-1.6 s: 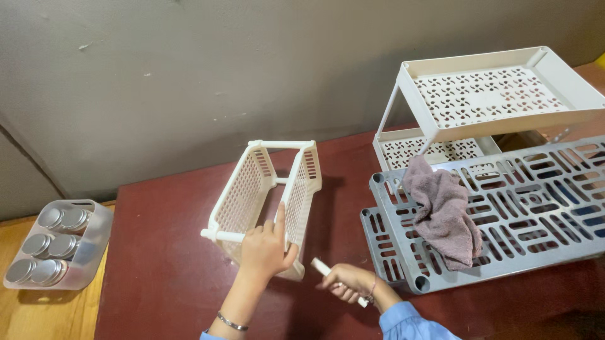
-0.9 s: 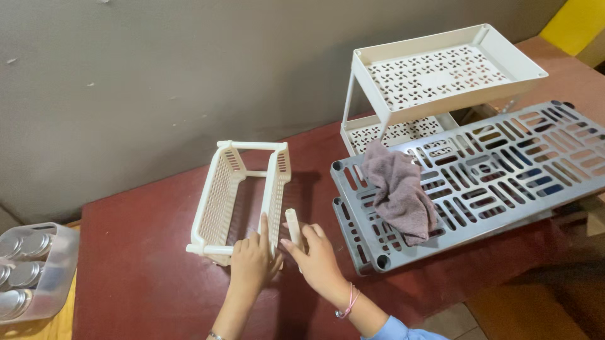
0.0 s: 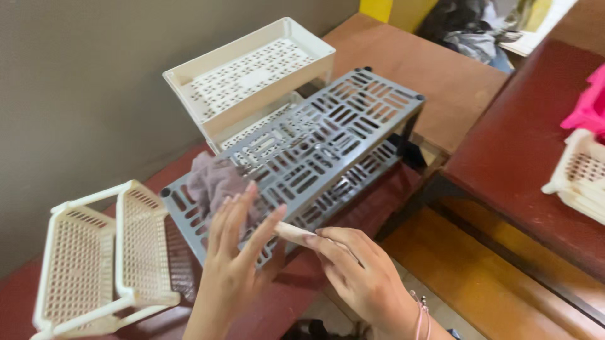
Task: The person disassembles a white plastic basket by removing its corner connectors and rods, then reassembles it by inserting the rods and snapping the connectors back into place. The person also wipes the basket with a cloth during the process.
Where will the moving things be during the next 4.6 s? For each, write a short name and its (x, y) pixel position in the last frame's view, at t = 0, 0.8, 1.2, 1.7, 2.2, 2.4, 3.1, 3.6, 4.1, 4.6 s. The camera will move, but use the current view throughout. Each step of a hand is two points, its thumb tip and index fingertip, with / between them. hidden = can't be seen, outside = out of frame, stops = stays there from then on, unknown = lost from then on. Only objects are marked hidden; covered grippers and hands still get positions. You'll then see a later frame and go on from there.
small white two-tier lattice basket rack: (106, 260) (106, 260) (106, 260) (106, 260) (106, 260) (106, 260) (117, 266) (124, 282) (113, 287) (49, 294)
short white plastic rod: (315, 242) outside outside outside hidden hidden hidden hidden hidden hidden
left hand: (279, 248)/(274, 208) (525, 243)/(543, 226) (503, 236)/(513, 220) (432, 208)/(442, 187) (261, 218)/(250, 187) (164, 249)/(136, 225) (131, 321)/(119, 309) (158, 318)/(152, 322) (135, 325)/(132, 333) (135, 333)/(140, 325)
right hand: (322, 256)/(313, 237) outside outside (554, 190)/(578, 166) (310, 197)/(311, 164) (231, 235)/(226, 201) (120, 284)/(141, 291) (138, 282)/(152, 292) (120, 292)/(137, 300) (54, 339)/(76, 333)

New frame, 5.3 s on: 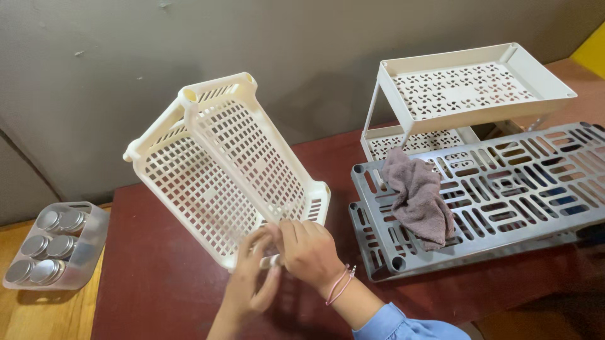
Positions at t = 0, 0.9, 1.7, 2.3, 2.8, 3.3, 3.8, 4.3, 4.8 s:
small white two-tier lattice basket rack: (229, 175) (229, 248) (229, 238) (269, 202) (276, 207) (264, 199) (269, 208) (274, 205) (276, 205)
left hand: (276, 268)/(268, 233) (246, 192)/(234, 220) (240, 177)/(233, 206) (251, 199)/(242, 211) (259, 205)/(247, 212) (245, 214)/(234, 223) (243, 224)/(237, 226) (253, 234)/(245, 234) (254, 228)/(243, 227)
right hand: (270, 230)/(283, 236) (256, 258)/(260, 201) (256, 217)/(271, 177) (264, 224)/(262, 187) (273, 227)/(269, 188) (256, 229)/(253, 197) (259, 234)/(253, 198) (263, 236)/(260, 202) (270, 231)/(270, 201)

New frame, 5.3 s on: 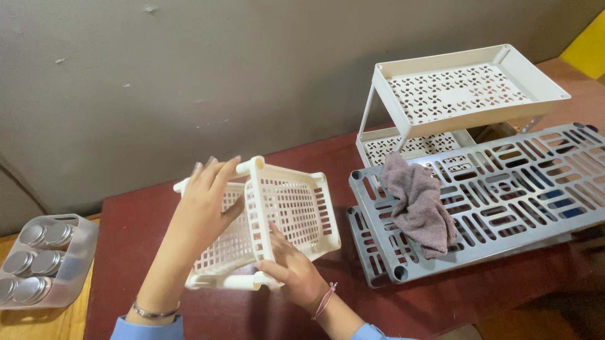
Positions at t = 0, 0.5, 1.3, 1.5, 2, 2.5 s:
small white two-tier lattice basket rack: (257, 224) (229, 249) (238, 248) (244, 234) (254, 211) (251, 204)
left hand: (238, 198)/(230, 163) (240, 210)/(243, 201) (254, 229)/(250, 229) (247, 233)/(245, 228) (234, 233)/(232, 227) (245, 224)/(240, 225)
right hand: (262, 273)/(260, 261) (275, 263)/(291, 204) (256, 243)/(274, 225) (258, 250)/(273, 229) (244, 250)/(258, 233) (254, 243)/(272, 224)

